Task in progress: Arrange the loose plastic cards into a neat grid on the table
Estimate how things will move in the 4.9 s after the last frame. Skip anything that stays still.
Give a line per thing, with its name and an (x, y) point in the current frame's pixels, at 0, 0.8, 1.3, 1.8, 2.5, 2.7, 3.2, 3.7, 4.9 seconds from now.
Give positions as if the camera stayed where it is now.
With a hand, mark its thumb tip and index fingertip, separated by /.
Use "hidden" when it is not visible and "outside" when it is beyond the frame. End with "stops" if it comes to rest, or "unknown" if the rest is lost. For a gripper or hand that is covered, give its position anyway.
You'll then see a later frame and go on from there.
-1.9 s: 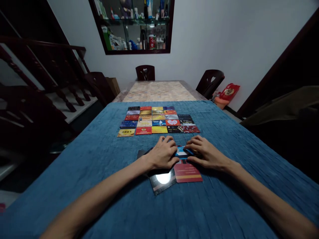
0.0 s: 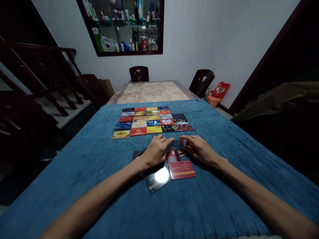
light blue card: (176, 143) (176, 142) (176, 140) (176, 139) (182, 122) (182, 116) (179, 108) stops
left hand: (167, 149)/(174, 140) (167, 148)/(173, 141) (165, 147)/(173, 139) (170, 145)/(174, 136) (177, 129)/(180, 121) (177, 121)/(178, 115) (174, 113)/(174, 110) (173, 112)/(173, 112) (172, 111)/(173, 113)
right hand: (184, 146)/(179, 139) (183, 148)/(178, 140) (182, 147)/(178, 137) (183, 144)/(179, 133) (188, 129)/(182, 119) (186, 121)/(182, 113) (183, 112)/(180, 110) stops

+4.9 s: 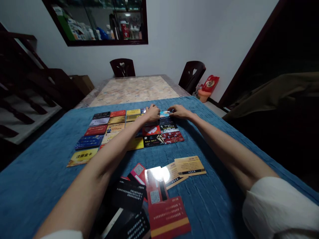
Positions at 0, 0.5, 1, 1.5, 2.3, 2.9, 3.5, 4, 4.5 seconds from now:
gold card with black stripe: (190, 166) (190, 166) (190, 166) (189, 165) (188, 163) (188, 159) (187, 160) (186, 158) (181, 156)
left hand: (158, 116)/(160, 116) (161, 128)/(164, 125) (175, 162)/(177, 160) (181, 177)/(179, 173) (182, 172)/(176, 171) (173, 163)/(179, 164) (176, 165)/(185, 158) (171, 163)/(179, 157) (167, 159)/(175, 152)
right hand: (169, 115)/(167, 112) (176, 121)/(172, 120) (187, 146)/(184, 147) (194, 178)/(191, 167) (196, 169)/(191, 166) (200, 158)/(192, 158) (196, 160)/(189, 160) (194, 161)/(188, 157) (188, 163)/(184, 151)

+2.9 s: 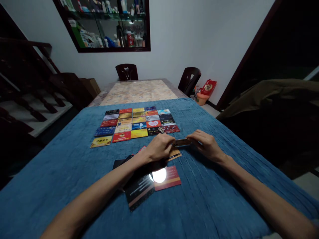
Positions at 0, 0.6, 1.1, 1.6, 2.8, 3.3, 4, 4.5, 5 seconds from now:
gold card with black stripe: (182, 142) (181, 143) (180, 142) (177, 142) (172, 141) (155, 139) (132, 123) (127, 121) (126, 121)
left hand: (170, 144)/(175, 146) (172, 145)/(179, 141) (169, 145)/(175, 141) (166, 142)/(173, 138) (164, 146)/(169, 136) (148, 145)/(151, 135) (124, 127)/(128, 124) (121, 125)/(124, 122) (121, 126)/(122, 123)
right hand: (189, 139)/(185, 140) (187, 141)/(182, 142) (186, 143)/(182, 140) (182, 145)/(179, 137) (179, 146)/(175, 134) (162, 144)/(156, 132) (137, 127)/(137, 125) (132, 124)/(132, 124) (130, 125)/(131, 124)

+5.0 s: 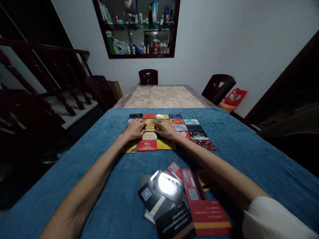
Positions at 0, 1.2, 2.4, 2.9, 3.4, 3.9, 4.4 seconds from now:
dark red card: (193, 185) (193, 185) (193, 185) (198, 183) (196, 178) (195, 178) (193, 172)
left hand: (145, 130)/(146, 127) (144, 126)/(146, 128) (197, 199)/(196, 190) (205, 213)/(197, 196) (212, 211)/(197, 186) (208, 204)/(200, 186) (201, 193)/(195, 181)
right hand: (154, 131)/(155, 130) (166, 122)/(164, 125) (204, 179)/(187, 173) (204, 179)/(190, 171) (206, 182)/(191, 172) (205, 183)/(192, 171) (203, 182)/(195, 169)

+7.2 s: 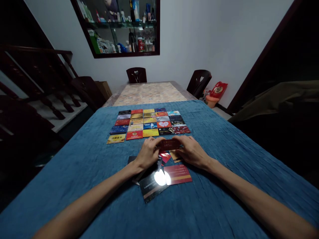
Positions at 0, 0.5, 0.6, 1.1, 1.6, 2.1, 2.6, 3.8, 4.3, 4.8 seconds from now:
dark red card: (169, 144) (169, 143) (170, 143) (170, 143) (174, 142) (177, 130) (174, 114) (172, 108) stops
left hand: (157, 148)/(166, 140) (158, 147)/(166, 138) (159, 147)/(165, 136) (163, 151)/(167, 138) (165, 150)/(170, 138) (170, 138)/(172, 128) (169, 119)/(169, 114) (168, 111)/(168, 109) (169, 110)/(168, 110) (168, 112)/(168, 113)
right hand: (177, 149)/(171, 140) (177, 146)/(172, 138) (177, 146)/(172, 137) (178, 146)/(172, 135) (181, 147)/(176, 136) (182, 136)/(177, 125) (178, 117)/(174, 111) (176, 110)/(173, 108) (175, 110)/(173, 109) (177, 107)/(176, 108)

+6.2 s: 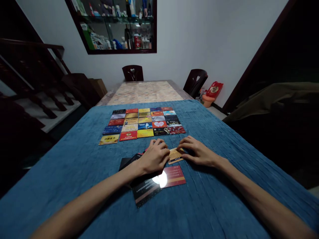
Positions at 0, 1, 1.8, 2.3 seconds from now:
gold card with black stripe: (175, 156) (174, 151) (172, 146) (173, 146)
left hand: (170, 157)/(169, 158) (167, 154)/(171, 155) (162, 151)/(172, 142) (161, 150)/(170, 142)
right hand: (180, 155)/(177, 153) (182, 148)/(179, 150) (182, 147)/(176, 142) (179, 149)/(174, 140)

